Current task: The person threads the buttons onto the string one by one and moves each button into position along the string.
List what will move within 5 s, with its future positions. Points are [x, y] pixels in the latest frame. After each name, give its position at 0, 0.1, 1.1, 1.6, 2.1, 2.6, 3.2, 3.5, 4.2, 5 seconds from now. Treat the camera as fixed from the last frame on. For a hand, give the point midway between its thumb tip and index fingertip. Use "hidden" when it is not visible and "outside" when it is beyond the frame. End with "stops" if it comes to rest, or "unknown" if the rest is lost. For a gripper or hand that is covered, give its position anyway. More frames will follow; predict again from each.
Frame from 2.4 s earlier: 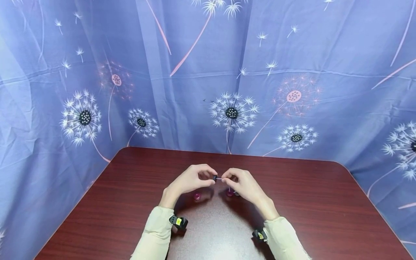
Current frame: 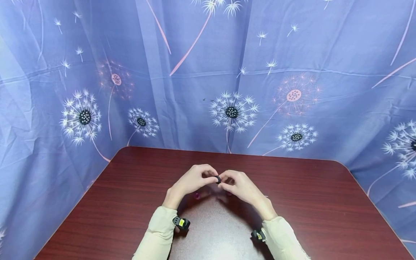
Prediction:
dark blue button: [218, 180] [218, 180] [218, 180] [218, 182] [218, 184] [220, 188] [222, 191] stops
right hand: [220, 183] [220, 184] [220, 182] [220, 183] [221, 185] [223, 189] [226, 192] [227, 193] [227, 191] [224, 184]

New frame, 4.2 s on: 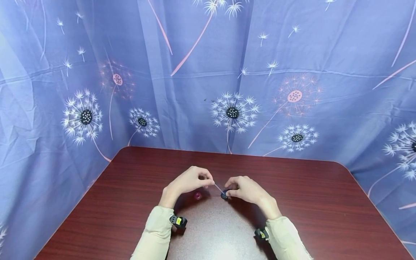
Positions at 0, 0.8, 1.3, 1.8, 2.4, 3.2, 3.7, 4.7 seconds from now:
left hand: [215, 184] [216, 184] [216, 183] [217, 184] [217, 184] [215, 181] [210, 181] [205, 183]
right hand: [228, 192] [224, 184] [221, 183] stops

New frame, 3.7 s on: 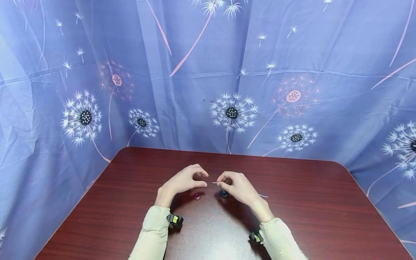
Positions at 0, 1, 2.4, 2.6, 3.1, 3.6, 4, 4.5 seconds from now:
magenta button: hidden hidden [191, 185] [191, 185] [193, 185] [197, 182] [202, 180] [206, 179]
left hand: [209, 181] [204, 183] [196, 188] [195, 189] [196, 188] [201, 183] [206, 182] [210, 179]

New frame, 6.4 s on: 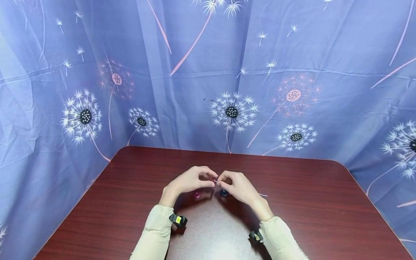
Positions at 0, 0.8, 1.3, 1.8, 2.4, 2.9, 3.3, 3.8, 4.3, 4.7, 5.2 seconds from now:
magenta button: [215, 181] [215, 180] [215, 181] [216, 181] [215, 182] [215, 185] [216, 186] [217, 189] [219, 192] stops
right hand: [220, 183] [218, 185] [219, 185] [218, 183] [217, 184] [218, 186] [219, 188] [220, 190] [221, 193] stops

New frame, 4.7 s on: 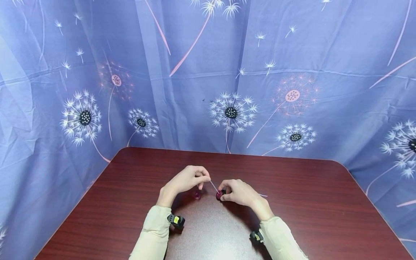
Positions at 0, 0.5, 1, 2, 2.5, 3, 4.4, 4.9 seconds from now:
left hand: [212, 180] [213, 181] [214, 181] [215, 183] [215, 184] [215, 184] [203, 194] [200, 196]
right hand: [222, 195] [222, 193] [220, 184] [217, 186] [218, 185] stops

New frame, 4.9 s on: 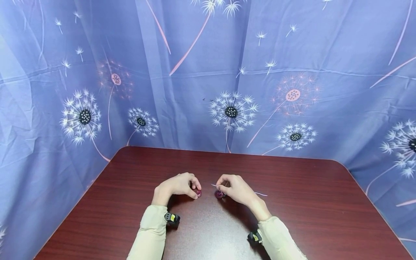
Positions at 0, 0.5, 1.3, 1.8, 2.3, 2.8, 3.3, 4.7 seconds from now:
magenta button: [198, 193] [201, 189] [205, 182] [208, 181] [211, 182] stops
left hand: [200, 195] [203, 191] [208, 184] [211, 182] [213, 182] stops

